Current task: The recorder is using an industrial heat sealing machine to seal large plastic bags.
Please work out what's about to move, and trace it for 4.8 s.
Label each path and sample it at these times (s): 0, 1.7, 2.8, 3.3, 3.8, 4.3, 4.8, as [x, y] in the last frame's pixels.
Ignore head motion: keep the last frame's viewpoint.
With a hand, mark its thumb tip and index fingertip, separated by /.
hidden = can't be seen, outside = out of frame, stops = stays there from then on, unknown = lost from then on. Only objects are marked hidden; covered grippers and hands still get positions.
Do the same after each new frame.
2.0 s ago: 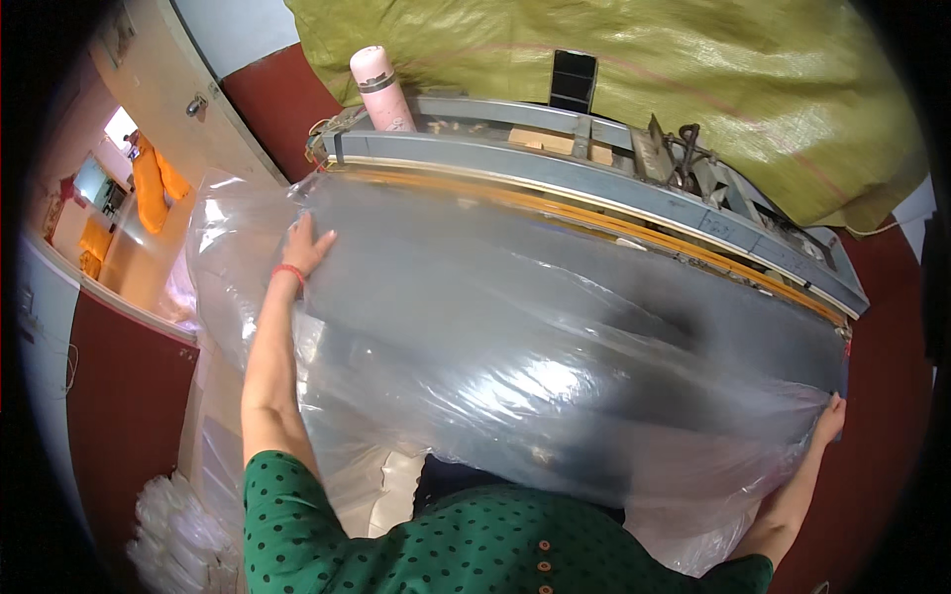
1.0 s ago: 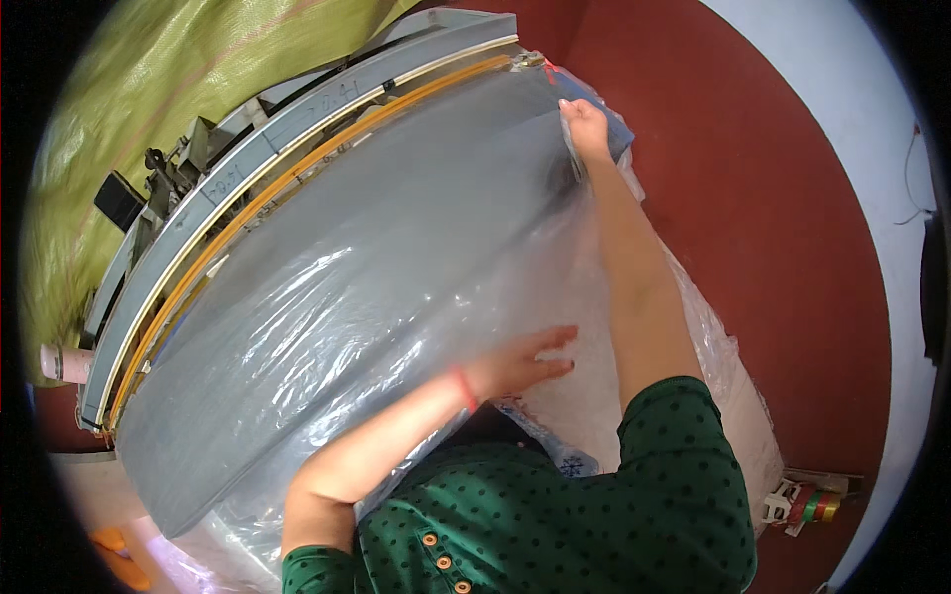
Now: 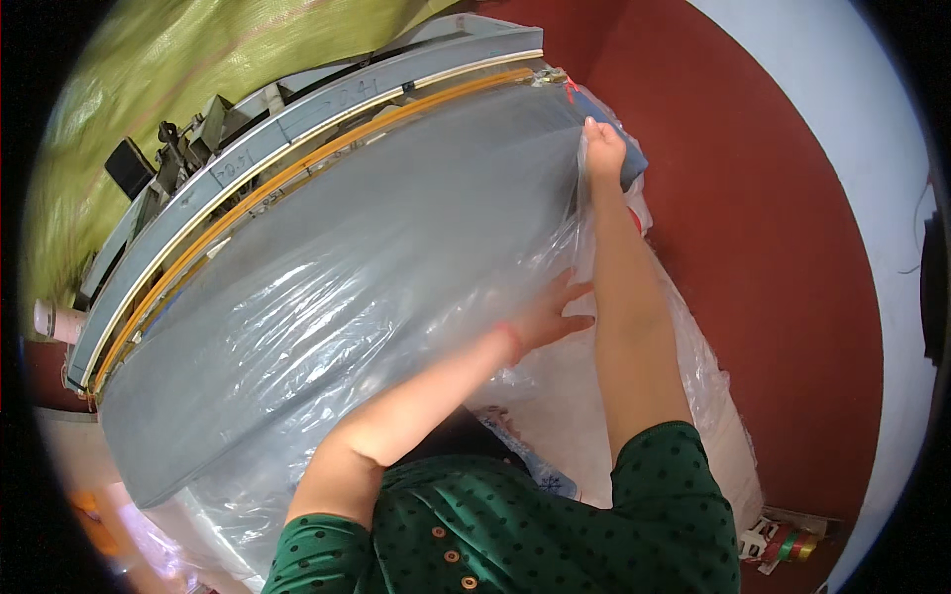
large clear plastic bag: [438, 334] [227, 455] [277, 429] [263, 406] [279, 394] [290, 393] [292, 322]
right hand: [588, 120]/[584, 131] [598, 123]/[600, 133] [593, 120]/[597, 128] [595, 123]/[599, 131] [620, 130]/[617, 136] [660, 145]/[653, 144] [515, 79]/[514, 88]

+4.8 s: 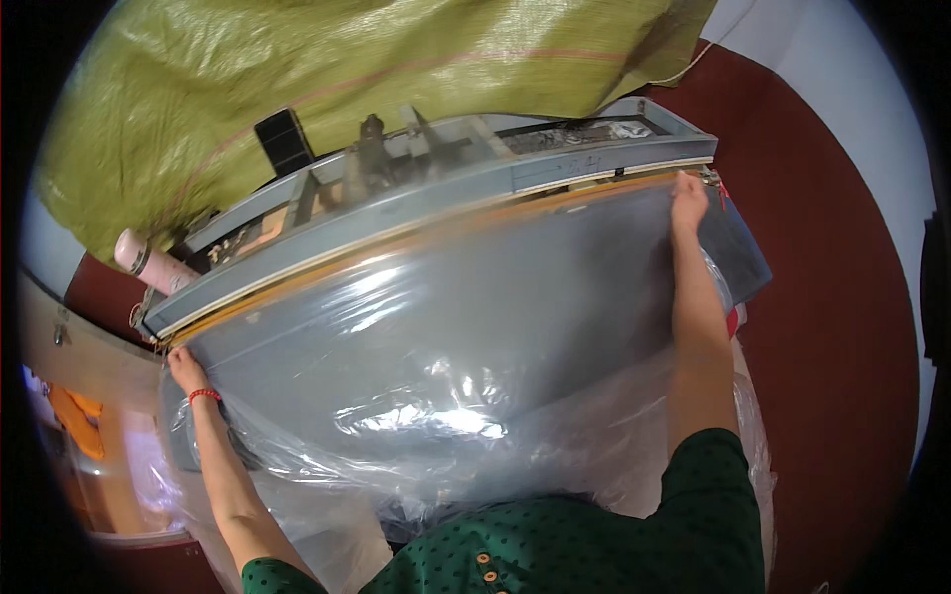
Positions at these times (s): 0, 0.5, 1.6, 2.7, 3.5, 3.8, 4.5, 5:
large clear plastic bag: [446, 356] [448, 356] [382, 455] [476, 425] [482, 452] [376, 489] [409, 434] [419, 425]
left hand: [180, 345]/[184, 350] [174, 345]/[177, 347] [273, 521]/[275, 518] [183, 391]/[177, 388] [268, 513]/[275, 498] [97, 475]/[91, 468] [261, 405]/[245, 378] [254, 352]/[236, 336]
right hand: [678, 175]/[675, 182] [687, 177]/[687, 180] [513, 226]/[517, 227] [742, 237]/[749, 243] [737, 235]/[747, 239] [736, 230]/[742, 235] [745, 230]/[749, 236] [785, 251]/[780, 251]

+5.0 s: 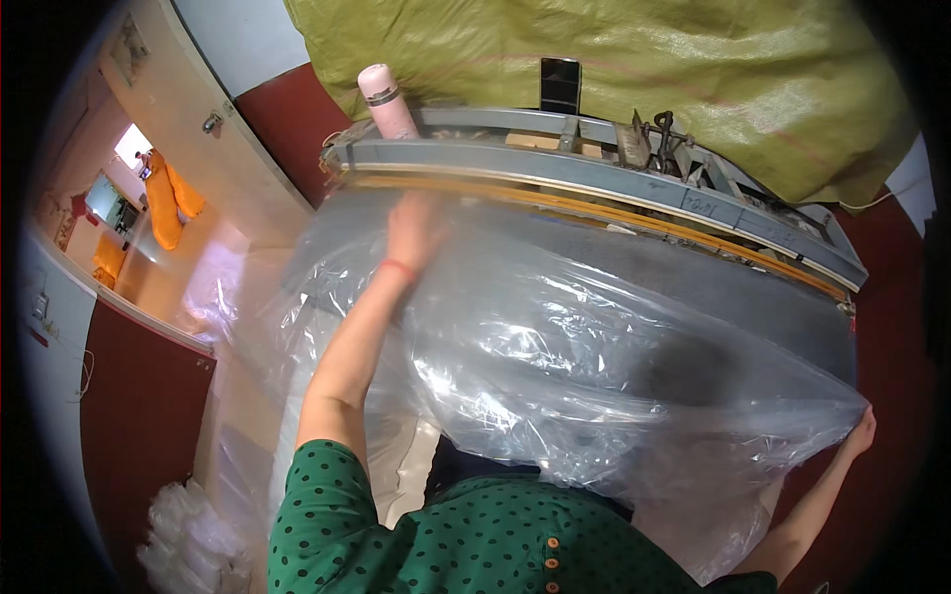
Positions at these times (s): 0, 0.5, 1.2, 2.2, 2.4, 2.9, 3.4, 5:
large clear plastic bag: [550, 371] [597, 351] [603, 339] [526, 369] [521, 391] [584, 381] [625, 412] [596, 414]
left hand: [450, 229]/[441, 207] [378, 193]/[381, 199] [365, 184]/[367, 187] [335, 374]/[335, 373] [286, 334]/[289, 333] [365, 237]/[354, 219] [592, 289]/[596, 287] [628, 310]/[610, 310]
right hand: [870, 407]/[866, 406] [859, 334]/[856, 333] [840, 300]/[842, 302] [722, 256]/[724, 258] [840, 339]/[841, 340] [852, 388]/[853, 389] [852, 380]/[851, 385] [859, 388]/[858, 390]

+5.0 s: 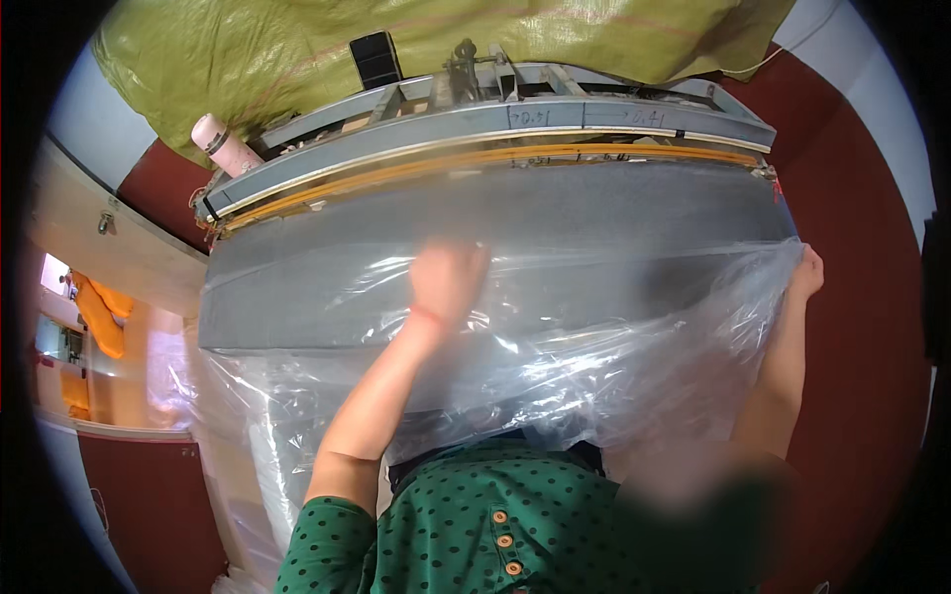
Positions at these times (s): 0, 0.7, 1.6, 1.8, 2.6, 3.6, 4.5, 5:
large clear plastic bag: [513, 364] [527, 306] [490, 300] [490, 317] [404, 376] [445, 345] [543, 333] [526, 335]
left hand: [488, 253]/[470, 259] [327, 196]/[334, 200] [304, 207]/[313, 224] [358, 222]/[363, 236] [344, 276]/[323, 288] [235, 273]/[217, 267] [672, 441]/[684, 440] [644, 462]/[659, 474]
right hand: [807, 247]/[806, 249] [743, 171]/[743, 176] [689, 167]/[696, 168] [769, 217]/[779, 219] [360, 275]/[357, 276] [793, 239]/[796, 248] [775, 225]/[775, 235] [773, 224]/[774, 234]

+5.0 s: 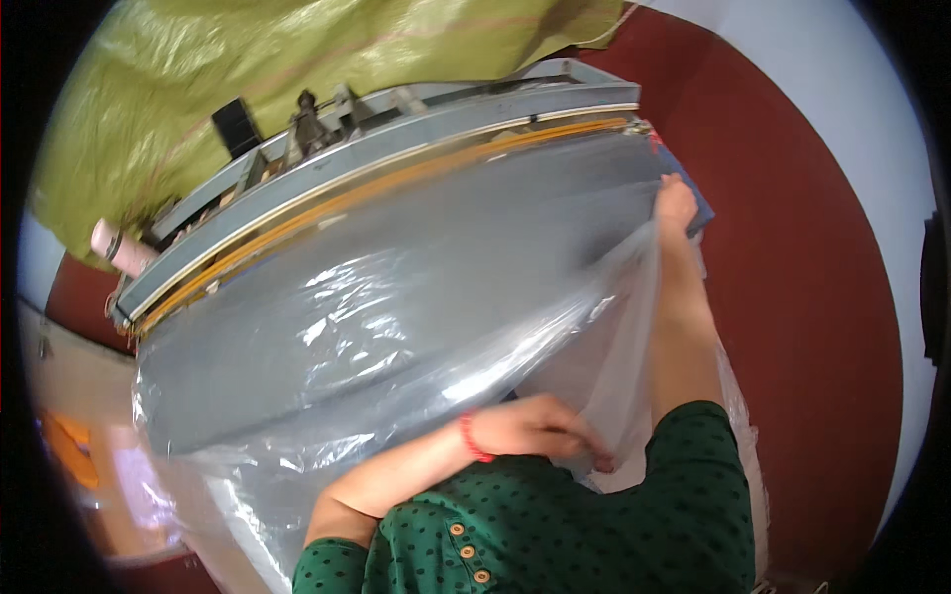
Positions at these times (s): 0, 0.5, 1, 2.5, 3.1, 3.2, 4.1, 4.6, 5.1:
large clear plastic bag: [438, 356] [397, 392] [359, 398] [371, 386] [374, 370] [369, 359] [382, 326] [328, 352] [402, 353]
left hand: [582, 451]/[606, 457] [469, 475]/[480, 434] [155, 483]/[152, 459] [233, 361]/[229, 359] [235, 307]/[231, 307] [217, 298]/[217, 299] [163, 308]/[167, 313] [142, 368]/[136, 369] [244, 448]/[224, 427]
right hand: [667, 177]/[672, 185] [670, 173]/[677, 180] [673, 174]/[679, 179] [677, 172]/[683, 178] [723, 180]/[716, 180] [718, 169]/[711, 170] [615, 124]/[620, 128] [342, 206]/[340, 173] [607, 175]/[616, 178]

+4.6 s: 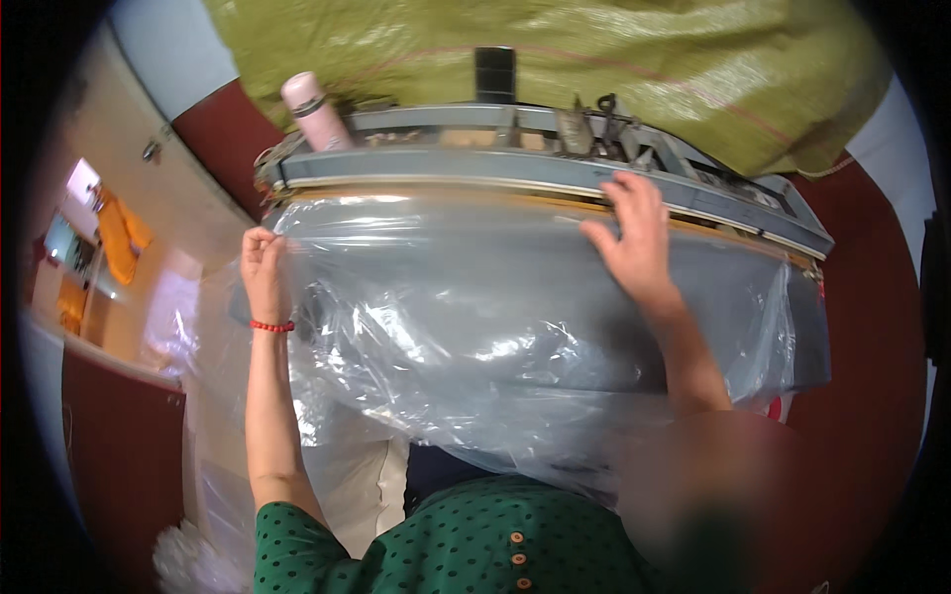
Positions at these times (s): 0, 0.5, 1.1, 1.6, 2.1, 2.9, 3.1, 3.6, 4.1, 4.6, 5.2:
large clear plastic bag: [498, 334] [528, 358] [541, 365] [538, 366] [541, 387] [494, 394] [486, 373] [515, 360] [516, 369] [520, 372] [541, 355]
left hand: [278, 240]/[271, 237] [345, 371]/[336, 342] [432, 294]/[445, 270] [392, 341]/[393, 307] [374, 353]/[378, 350] [242, 285]/[237, 280] [249, 217]/[245, 216] [364, 300]/[354, 274] [369, 295]/[366, 299] [377, 251]/[370, 249] [367, 219]/[368, 223]
right hand: [599, 220]/[614, 191] [776, 303]/[780, 310] [789, 314]/[792, 320] [789, 317]/[792, 324] [790, 316]/[794, 323] [786, 312]/[790, 320] [785, 315]/[789, 322] [790, 320]/[793, 330] [791, 321]/[794, 332] [809, 353]/[807, 357] [820, 329]/[817, 333]

